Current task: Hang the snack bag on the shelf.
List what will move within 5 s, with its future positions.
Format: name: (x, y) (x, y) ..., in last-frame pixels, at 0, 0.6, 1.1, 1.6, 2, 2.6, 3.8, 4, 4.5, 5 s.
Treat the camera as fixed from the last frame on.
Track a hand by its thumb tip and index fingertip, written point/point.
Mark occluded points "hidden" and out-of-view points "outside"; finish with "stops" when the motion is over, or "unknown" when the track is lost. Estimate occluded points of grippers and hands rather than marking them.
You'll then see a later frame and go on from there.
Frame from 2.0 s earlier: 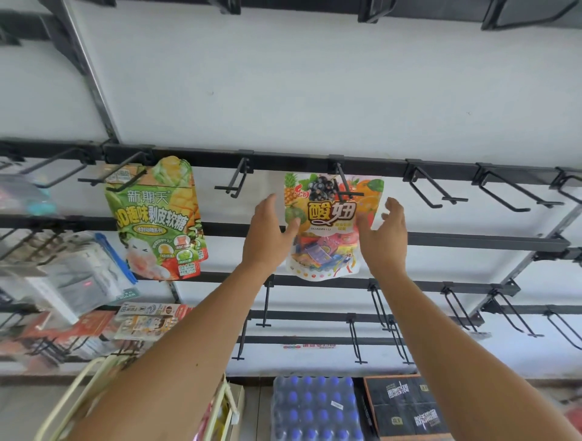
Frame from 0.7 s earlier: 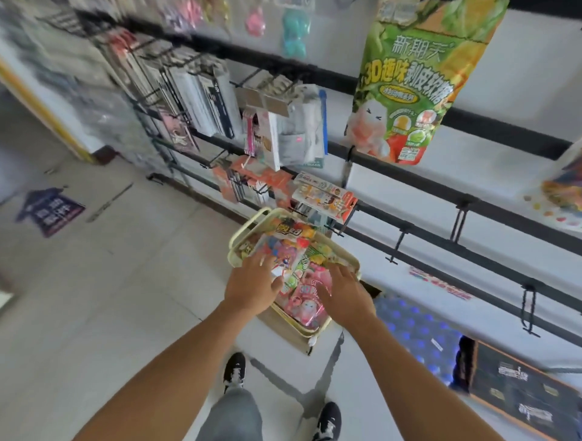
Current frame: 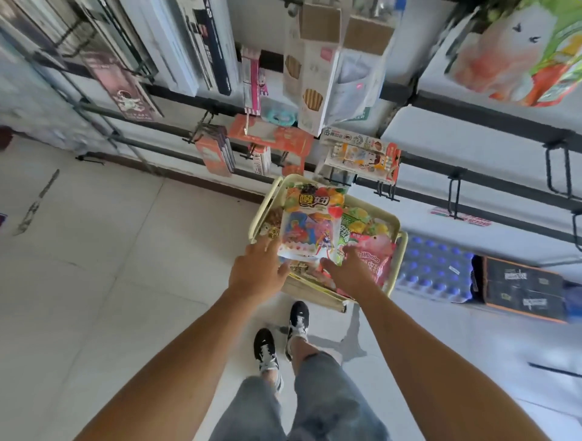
colorful fruit candy bag: (311, 223) (312, 223) (316, 231) (314, 246) (367, 232) outside outside outside outside outside
left hand: (288, 258)/(277, 239) (289, 250)/(282, 235) (287, 252)/(278, 240) (302, 258)/(300, 252) (361, 256)/(349, 244) outside outside outside outside outside
right hand: (320, 259)/(343, 248) (295, 263)/(301, 224) (315, 262)/(306, 233) (330, 314)/(309, 271) (352, 328)/(364, 278) outside outside outside outside outside

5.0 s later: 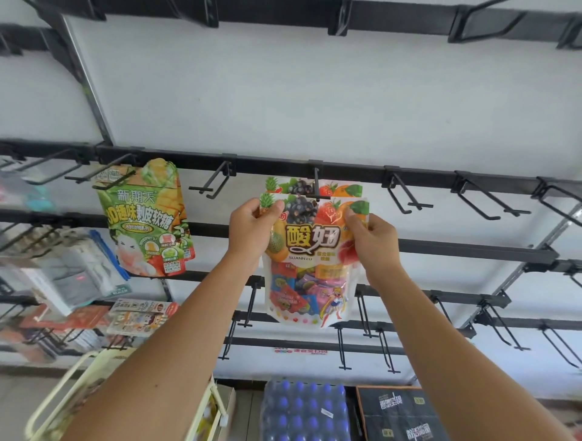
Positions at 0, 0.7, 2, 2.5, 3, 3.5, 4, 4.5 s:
colorful fruit candy bag: (312, 259) (314, 245) (318, 238) stops
green gummy candy bag: (129, 404) (129, 404) (129, 404) (129, 404) (129, 404) (129, 404) (120, 399) (106, 405)
left hand: (279, 200)/(277, 210) (282, 187)/(270, 194) outside outside outside outside/(49, 438) (73, 435)/(80, 423) (58, 437)/(64, 425)
right hand: (348, 210)/(345, 228) (347, 195)/(358, 205) outside outside outside outside/(89, 425) outside/(109, 404) outside/(101, 424)

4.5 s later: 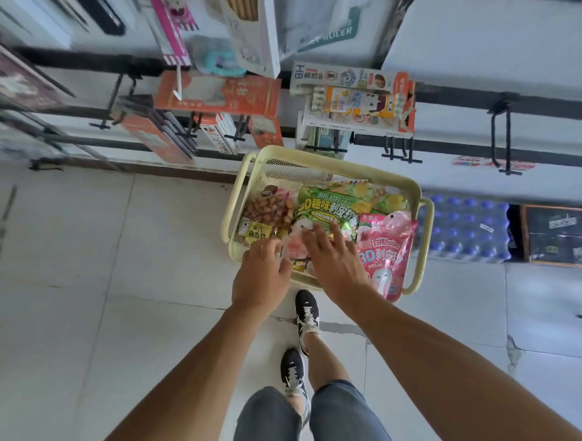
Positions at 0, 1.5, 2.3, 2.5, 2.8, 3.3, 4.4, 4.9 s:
green gummy candy bag: (325, 221) outside hidden hidden hidden hidden hidden hidden

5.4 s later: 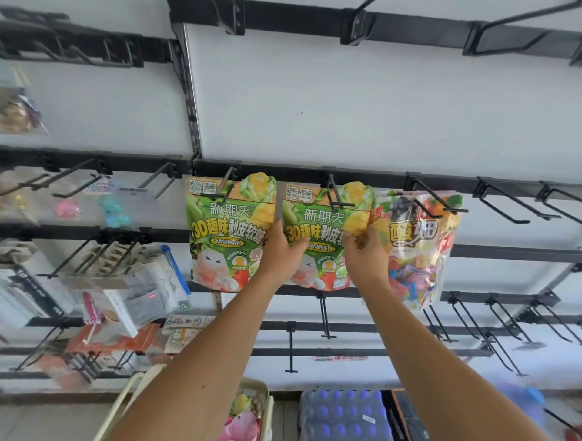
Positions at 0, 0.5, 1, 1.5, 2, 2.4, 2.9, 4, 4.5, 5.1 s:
pink peach gummy bag: (241, 427) (241, 427) (241, 427) (241, 427) (241, 427) (241, 427) outside (152, 439) outside outside
left hand: (308, 234)/(294, 221) (292, 315)/(277, 283) outside/(224, 437) outside outside outside outside outside outside outside
right hand: (347, 232)/(352, 234) (325, 310)/(335, 293) outside/(280, 421) outside outside outside/(219, 436) (245, 433)/(239, 405) (151, 402)/(148, 407) outside/(192, 436) outside

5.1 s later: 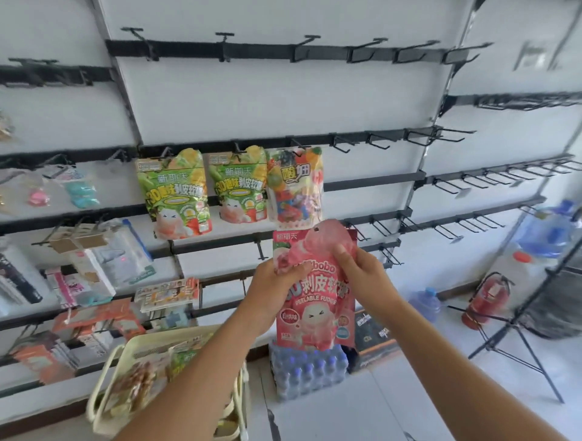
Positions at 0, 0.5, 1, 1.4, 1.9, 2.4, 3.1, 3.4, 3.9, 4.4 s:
pink peach gummy bag: (315, 286) (378, 249) (368, 202) (363, 185) (361, 177) (361, 176) (349, 166) (345, 165) stops
left hand: (312, 265)/(312, 261) (366, 213)/(369, 228) (356, 175)/(361, 186) (345, 162)/(346, 170) (341, 156)/(341, 165) (339, 156)/(339, 168) (341, 177)/(336, 171) (338, 182)/(333, 176) (327, 213)/(322, 201) (301, 266)/(292, 250)
right hand: (335, 244)/(327, 264) (396, 220)/(387, 234) (381, 174)/(377, 190) (371, 159)/(366, 177) (365, 150)/(364, 166) (362, 151)/(361, 170) (351, 147)/(349, 163) (353, 159)/(355, 159) (335, 214)/(333, 205) (316, 263)/(310, 247)

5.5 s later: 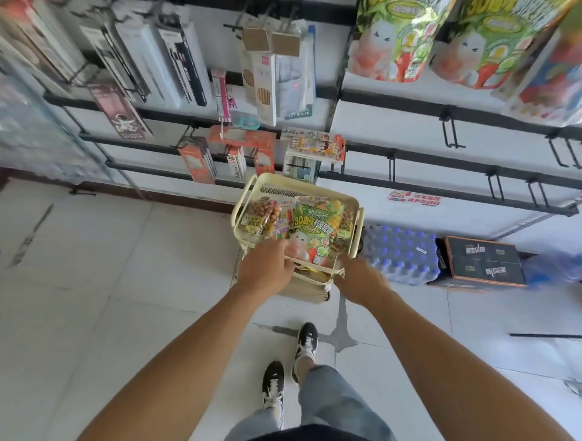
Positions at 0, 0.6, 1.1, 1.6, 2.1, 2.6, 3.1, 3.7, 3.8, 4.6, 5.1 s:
green gummy candy bag: (314, 232) (314, 232) (316, 230) (309, 231) (311, 221) (318, 201) (374, 176) (511, 154) (519, 152) (523, 66) (514, 52)
left hand: (290, 256)/(288, 245) (301, 235)/(296, 229) (300, 235)/(299, 233) (293, 235)/(290, 233) (293, 219)/(283, 214) (308, 186)/(306, 186) (369, 152)/(368, 154) (564, 79)/(548, 96) (580, 72)/(550, 99) outside outside
right hand: (338, 274)/(340, 260) (334, 244)/(337, 238) (320, 243)/(330, 246) (312, 231)/(315, 235) (323, 226)/(320, 221) (339, 214)/(334, 207) (416, 140)/(400, 154) outside outside outside outside

